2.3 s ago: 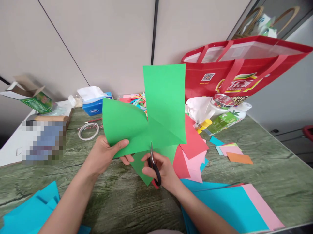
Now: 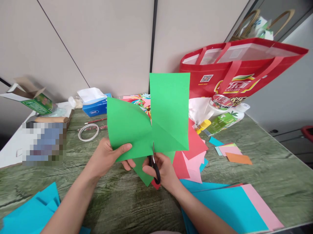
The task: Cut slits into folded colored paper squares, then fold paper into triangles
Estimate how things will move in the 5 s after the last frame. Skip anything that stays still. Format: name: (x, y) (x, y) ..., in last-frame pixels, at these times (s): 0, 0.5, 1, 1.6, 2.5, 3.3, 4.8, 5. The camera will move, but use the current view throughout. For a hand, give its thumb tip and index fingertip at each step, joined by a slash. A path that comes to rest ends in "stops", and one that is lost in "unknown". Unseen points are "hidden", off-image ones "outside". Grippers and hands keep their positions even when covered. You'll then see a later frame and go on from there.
black-handled scissors: (155, 165) (155, 165) (155, 164) (155, 163) (154, 165) (156, 179) (152, 170) (151, 168)
slit green paper sheet: (152, 127) (152, 128) (152, 128) (152, 127) (136, 132) (147, 135) (137, 133) (133, 132)
left hand: (134, 147)/(134, 156) (134, 148)/(135, 156) (134, 148)/(134, 158) (135, 147)/(135, 157) (132, 147)/(131, 156) (132, 158)/(131, 166) (131, 149)/(127, 154) (127, 145)/(123, 154)
right hand: (142, 170)/(147, 163) (142, 170)/(149, 167) (143, 168)/(150, 166) (143, 166)/(148, 164) (143, 168)/(146, 165) (146, 192)/(137, 180) (141, 171)/(145, 162) (142, 170)/(144, 162)

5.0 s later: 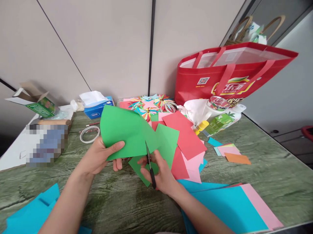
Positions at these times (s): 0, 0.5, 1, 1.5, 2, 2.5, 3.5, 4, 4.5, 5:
black-handled scissors: (151, 168) (156, 168) (157, 166) (158, 166) (159, 166) (159, 166) (160, 164) stops
slit green paper sheet: (133, 133) (141, 136) (140, 137) (142, 137) (142, 138) (143, 138) (144, 138) (145, 136) stops
left hand: (128, 146)/(124, 154) (135, 152)/(134, 159) (136, 152)/(136, 159) (136, 153)/(136, 157) (138, 153)/(136, 160) (138, 153)/(136, 161) (139, 153)/(137, 159) stops
right hand: (142, 170)/(144, 162) (143, 167)/(143, 155) (144, 166)/(144, 148) (144, 167)/(143, 160) (147, 169)/(144, 148) (147, 168)/(146, 157) (147, 167)/(145, 152) (147, 166)/(144, 154) (148, 165)/(145, 158) (148, 167)/(150, 164)

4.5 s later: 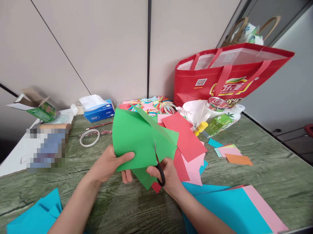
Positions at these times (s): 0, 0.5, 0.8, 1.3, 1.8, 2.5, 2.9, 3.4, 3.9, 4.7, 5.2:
right hand: (147, 169)/(145, 161) (147, 170)/(149, 167) (146, 173)/(152, 172) (145, 172)/(153, 171) (145, 172)/(155, 173) (148, 176)/(148, 155) (146, 170)/(150, 158) (146, 169)/(152, 160) (146, 166)/(156, 166) (146, 166)/(155, 171) (148, 167)/(154, 170)

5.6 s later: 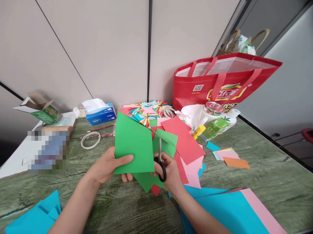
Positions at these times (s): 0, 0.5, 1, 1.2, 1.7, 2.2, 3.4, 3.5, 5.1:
black-handled scissors: (160, 162) (177, 158) (168, 146) (170, 142) (162, 161) (163, 158) (162, 160) (161, 161) (218, 169)
slit green paper sheet: (138, 144) (136, 142) (149, 146) (152, 145) stops
stack of cut blue papers: (37, 216) (37, 216) (37, 216) (37, 216) (37, 216) (37, 216) (37, 216) (37, 216) outside
left hand: (136, 159)/(137, 161) (132, 155)/(132, 145) (154, 167)/(150, 153) (149, 166)/(147, 157) (146, 174)/(144, 175) (73, 136)/(61, 130) (88, 150)/(82, 144) (92, 154)/(87, 147) outside/(81, 211)
right hand: (150, 164)/(153, 159) (169, 155)/(169, 150) (162, 147)/(164, 140) (170, 145)/(170, 135) (154, 162)/(155, 157) (156, 158)/(157, 156) (161, 170)/(157, 157) (163, 171)/(157, 159) (220, 171)/(223, 163)

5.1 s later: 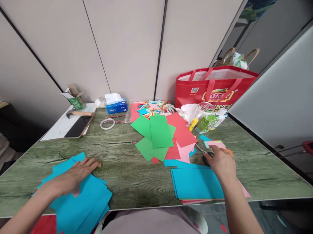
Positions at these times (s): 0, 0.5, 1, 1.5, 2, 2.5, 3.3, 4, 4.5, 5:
slit green paper sheet: (154, 131) (154, 131) (154, 131) (154, 131) (154, 131) (154, 131) (160, 124) (160, 126) (156, 124) (160, 125)
stack of cut blue papers: (78, 193) (81, 197) (84, 203) (135, 138) (143, 128) (141, 122) (150, 121) (152, 126) (151, 121) (152, 126)
pile of red, pink and green papers: (172, 140) (172, 140) (172, 140) (172, 140) (173, 143) (169, 146) (165, 154) (160, 163) stops
right hand: (206, 153)/(210, 148) (133, 177)/(130, 168) (93, 189)/(96, 175) (141, 140)/(142, 134) (176, 128)/(176, 125) (178, 131)/(181, 127) (167, 134)/(175, 122) (164, 135)/(171, 131) (164, 137)/(163, 131) (166, 134)/(168, 132)

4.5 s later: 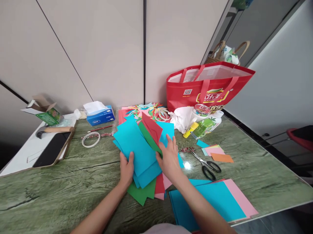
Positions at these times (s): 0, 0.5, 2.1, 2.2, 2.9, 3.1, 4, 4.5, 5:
stack of cut blue papers: (139, 151) (142, 155) (172, 150) (152, 154) (141, 167) (143, 173) (136, 178) (135, 176) (135, 179)
pile of red, pink and green papers: (156, 180) (158, 178) (174, 186) (160, 186) (133, 190) (133, 192) (151, 176) stops
left hand: (132, 151)/(129, 148) (134, 152)/(127, 146) (134, 143)/(146, 142) (131, 143)/(143, 140) (131, 150)/(134, 148) (132, 152)/(135, 150) (130, 153)/(129, 150) (126, 151)/(126, 149) (131, 157)/(133, 151)
right hand: (160, 152)/(157, 145) (161, 147)/(163, 143) (175, 155)/(170, 147) (169, 157)/(165, 147) (153, 164)/(151, 149) (153, 155)/(151, 143) (148, 155)/(152, 137) (147, 150)/(148, 154) (147, 131)/(144, 132)

